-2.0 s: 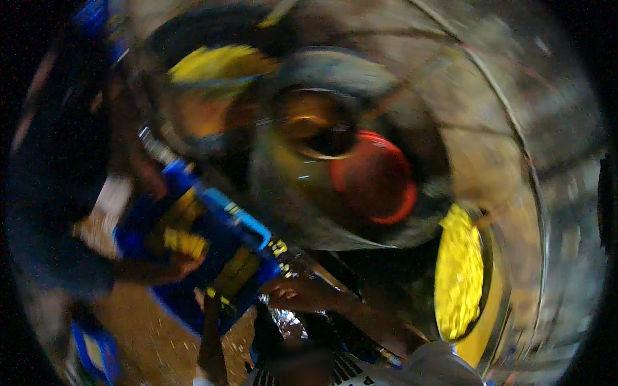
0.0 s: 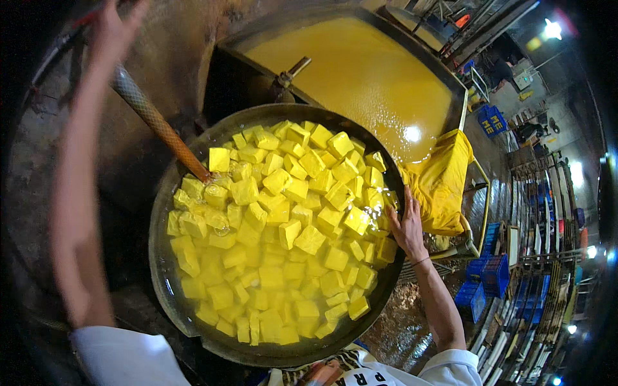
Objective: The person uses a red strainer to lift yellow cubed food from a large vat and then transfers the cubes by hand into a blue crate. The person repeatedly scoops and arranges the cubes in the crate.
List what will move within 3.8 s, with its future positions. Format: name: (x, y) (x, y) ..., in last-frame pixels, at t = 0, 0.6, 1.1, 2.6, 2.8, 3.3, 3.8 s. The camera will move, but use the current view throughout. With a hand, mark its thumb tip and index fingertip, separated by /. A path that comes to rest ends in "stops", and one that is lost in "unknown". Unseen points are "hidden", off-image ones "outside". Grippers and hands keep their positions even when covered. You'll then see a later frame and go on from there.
stack of yellow tofu cubes: hidden hidden (259, 193) (246, 260) (222, 292) (229, 353) outside
left hand: (166, 11)/outside (306, 252)/(304, 225) (258, 198)/(242, 184) (218, 260)/(216, 238) (199, 296)/(189, 272) (210, 349)/(195, 331) outside
right hand: (394, 210)/(411, 190) (330, 219)/(322, 204) (282, 158)/(284, 150) (226, 213)/(223, 197) (224, 197)/(225, 188) (209, 219)/(217, 204) (232, 275)/(218, 270)

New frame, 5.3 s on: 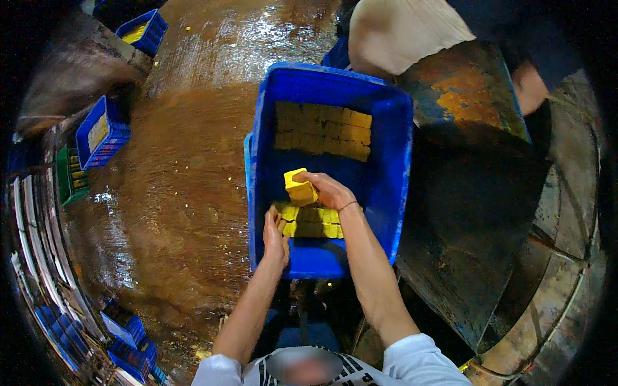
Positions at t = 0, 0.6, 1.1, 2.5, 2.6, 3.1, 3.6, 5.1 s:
stack of yellow tofu cubes: (300, 188) (317, 216) (309, 209) stops
stack of yellow tofu cubes: hidden hidden hidden (441, 376) (443, 375) (450, 380) (469, 371) (444, 359)
left hand: (270, 207)/(275, 206) (290, 224)/(290, 216) (462, 379)/(467, 372) (438, 369)/(440, 361) (441, 367)/(441, 360) (450, 355)/(450, 358) (472, 351)/(473, 355) (428, 309)/(436, 298)
right hand: (298, 177)/(296, 183) (342, 216)/(341, 202) outside/(452, 385) (438, 371)/(442, 368) (439, 372)/(442, 369) (449, 379)/(451, 375) (453, 343)/(457, 341) (443, 365)/(452, 348)

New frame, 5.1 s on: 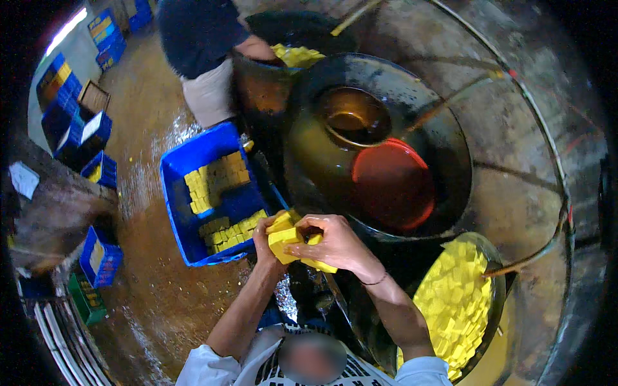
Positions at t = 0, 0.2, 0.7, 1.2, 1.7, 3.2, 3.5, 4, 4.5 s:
stack of yellow tofu cubes: (286, 239) (265, 235) (242, 214) (242, 235) (231, 237) stops
stack of yellow tofu cubes: hidden hidden hidden hidden hidden (445, 316) (453, 303) (463, 306) (463, 273)
left hand: (268, 219)/(284, 212) (250, 222)/(267, 216) (216, 204)/(238, 204) (205, 232)/(212, 236) (309, 220)/(311, 214) (434, 317)/(444, 308) (453, 287)/(454, 292) (454, 287)/(460, 293) (450, 252)/(464, 254)
right hand: (294, 248)/(301, 232) (255, 233)/(258, 215) (227, 205)/(228, 209) (238, 212)/(252, 209) (318, 272)/(326, 257) (462, 307)/(464, 305) (467, 319)/(468, 314) (463, 304)/(471, 298) (451, 325)/(454, 316)

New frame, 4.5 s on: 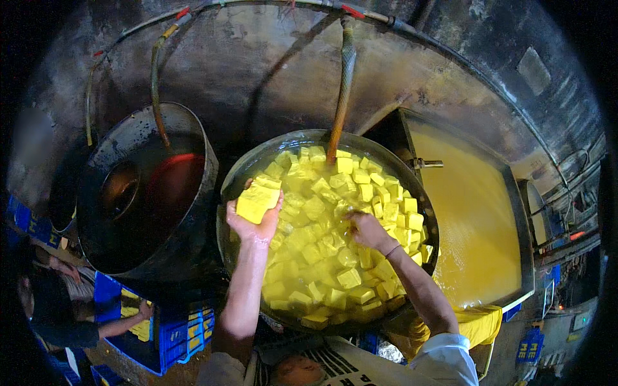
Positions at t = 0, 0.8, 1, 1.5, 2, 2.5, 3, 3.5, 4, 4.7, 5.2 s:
stack of yellow tofu cubes: (258, 199) (150, 276) (132, 310) (131, 335) (138, 333) (144, 337) (139, 333) hidden hidden hidden hidden
stack of yellow tofu cubes: hidden hidden hidden hidden hidden hidden hidden hidden hidden (285, 242) (294, 216)
left hand: (234, 197)/(250, 181) (130, 284)/(135, 257) (119, 316)/(120, 291) (138, 330)/(140, 318) (136, 334)/(143, 324) (169, 334)/(167, 338) (154, 344)/(151, 341) (242, 301)/(245, 288) (297, 299)/(304, 284) (290, 249)/(290, 237) (285, 204)/(297, 201)
right hand: (351, 228)/(345, 218) (297, 198)/(294, 194) (223, 245)/(219, 233) (130, 340)/(129, 329) (135, 331)/(142, 333) (144, 331)/(149, 330) (159, 348)/(158, 342) (291, 296)/(291, 279) (344, 279)/(336, 266) (301, 209)/(301, 210) (324, 211)/(321, 206)

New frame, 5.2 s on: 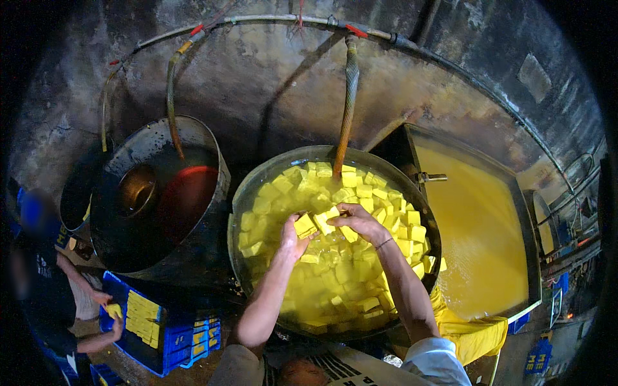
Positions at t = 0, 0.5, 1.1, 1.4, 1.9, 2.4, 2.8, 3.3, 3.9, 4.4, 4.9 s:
stack of yellow tofu cubes: (304, 227) (310, 223) (264, 213) (228, 225) (218, 227) (140, 292) (127, 325) (129, 339) (165, 318) (158, 317) hidden
left hand: (296, 215)/(307, 213) (293, 222)/(309, 213) (245, 212)/(259, 199) (214, 224)/(226, 209) (201, 227)/(213, 212) (137, 302)/(144, 279) (150, 317)/(154, 305) (148, 327)/(152, 319) (174, 322)/(186, 322) (186, 330)/(192, 328) (235, 296)/(233, 287)
right hand: (332, 222)/(330, 217) (310, 219)/(318, 213) (303, 178)/(311, 172) (316, 180)/(312, 180) (264, 259)/(261, 242) (229, 256)/(224, 249) (151, 324)/(148, 312) (148, 337)/(144, 324) (182, 322)/(188, 312) (162, 329)/(164, 320) (304, 286)/(306, 270)

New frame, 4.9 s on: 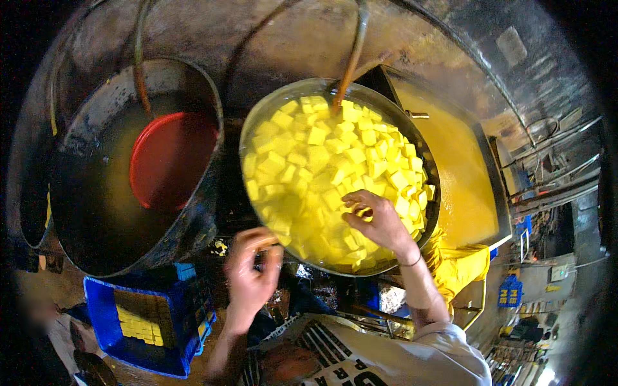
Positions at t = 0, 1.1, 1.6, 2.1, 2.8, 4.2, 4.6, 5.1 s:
stack of yellow tofu cubes: hidden (319, 207) (316, 173) (338, 161) (300, 165) (233, 375) outside outside
yellow tofu piece: hidden hidden hidden hidden (370, 163) outside outside hidden
left hand: (270, 255)/(268, 243) (323, 200)/(322, 194) (308, 159)/(313, 152) (318, 163)/(332, 155) (281, 161)/(293, 146) (226, 385)/(214, 372) outside outside
right hand: (343, 222)/(342, 205) (331, 183)/(330, 175) (354, 168)/(349, 163) (341, 165)/(340, 154) (373, 165)/(368, 159) outside outside (221, 363)/(211, 358)

